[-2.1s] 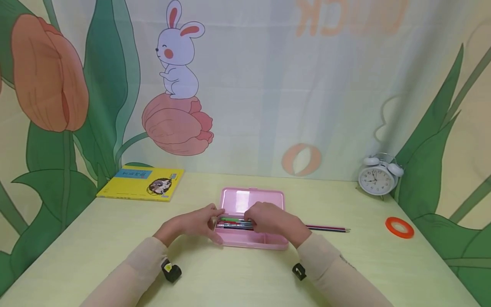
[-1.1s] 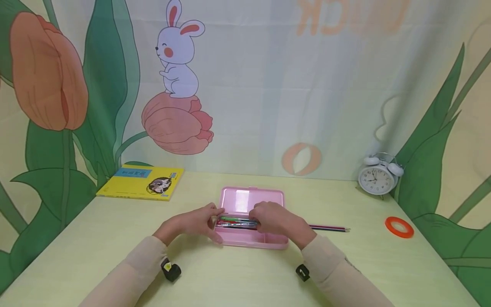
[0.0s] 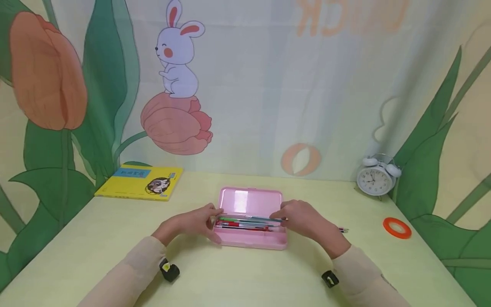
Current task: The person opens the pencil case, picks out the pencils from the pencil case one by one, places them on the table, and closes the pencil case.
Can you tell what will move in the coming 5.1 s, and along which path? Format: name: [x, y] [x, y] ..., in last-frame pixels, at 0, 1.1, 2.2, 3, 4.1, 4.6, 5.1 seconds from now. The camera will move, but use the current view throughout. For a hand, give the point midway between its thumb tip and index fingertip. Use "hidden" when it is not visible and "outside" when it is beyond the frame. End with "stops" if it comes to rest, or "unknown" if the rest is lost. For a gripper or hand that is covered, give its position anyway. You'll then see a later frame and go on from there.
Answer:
teal pencil with white eraser: [266, 219] [317, 223] [324, 244] [321, 240] [319, 235] stops
right hand: [275, 216] [313, 223] [317, 238] [317, 232] [313, 227] stops

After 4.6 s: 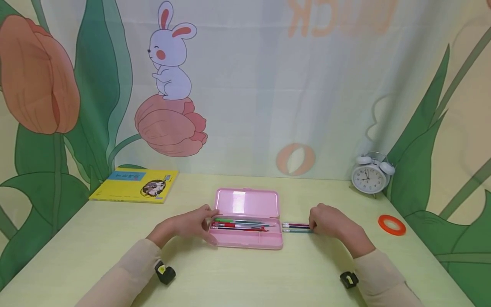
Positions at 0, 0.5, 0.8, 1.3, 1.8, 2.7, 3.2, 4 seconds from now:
right hand: [309, 224] [310, 223] [310, 223] [310, 224] [303, 220] [265, 218] [261, 219] [259, 220]

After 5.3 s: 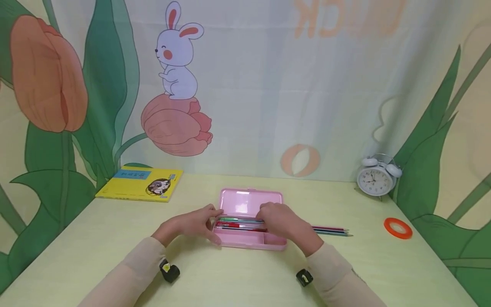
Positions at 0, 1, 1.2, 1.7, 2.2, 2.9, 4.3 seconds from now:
teal pencil with white eraser: [250, 222] [281, 214] [289, 216] [313, 219] [322, 220] [320, 232] [322, 239]
right hand: [260, 219] [292, 213] [300, 214] [320, 219] [329, 220] [326, 230] [327, 235]

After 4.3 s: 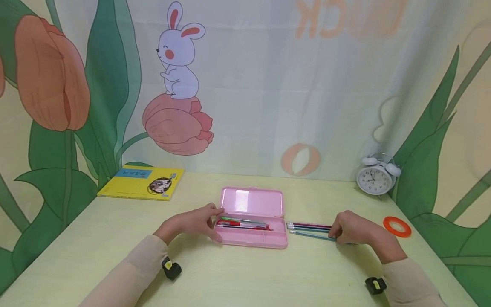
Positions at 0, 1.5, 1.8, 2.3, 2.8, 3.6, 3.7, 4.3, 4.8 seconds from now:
right hand: [326, 233] [323, 229] [323, 229] [328, 232] [328, 232] [325, 232] [325, 232] [322, 232] [290, 222]

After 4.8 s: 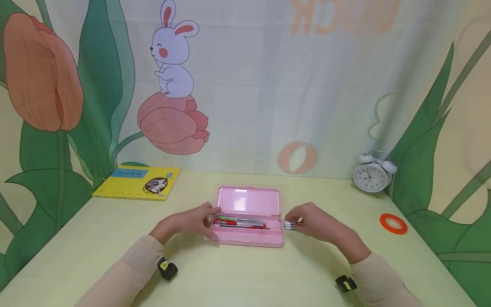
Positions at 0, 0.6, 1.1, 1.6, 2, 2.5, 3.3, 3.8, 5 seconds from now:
dark navy pencil with white eraser: [244, 227] [244, 227] [244, 226] [244, 224] [249, 219] [253, 221] [266, 225] [300, 234] [319, 242]
right hand: [287, 220] [264, 221] [264, 221] [262, 220] [249, 215] [242, 218] [267, 220] [298, 230] [315, 237]

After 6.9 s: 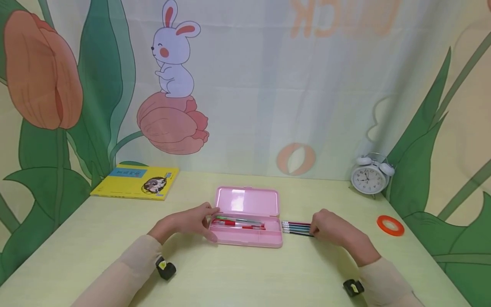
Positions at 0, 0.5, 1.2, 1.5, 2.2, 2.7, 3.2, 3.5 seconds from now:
right hand: [309, 229] [311, 229] [310, 227] [310, 227] [283, 215] [268, 214] [269, 221] [269, 224]

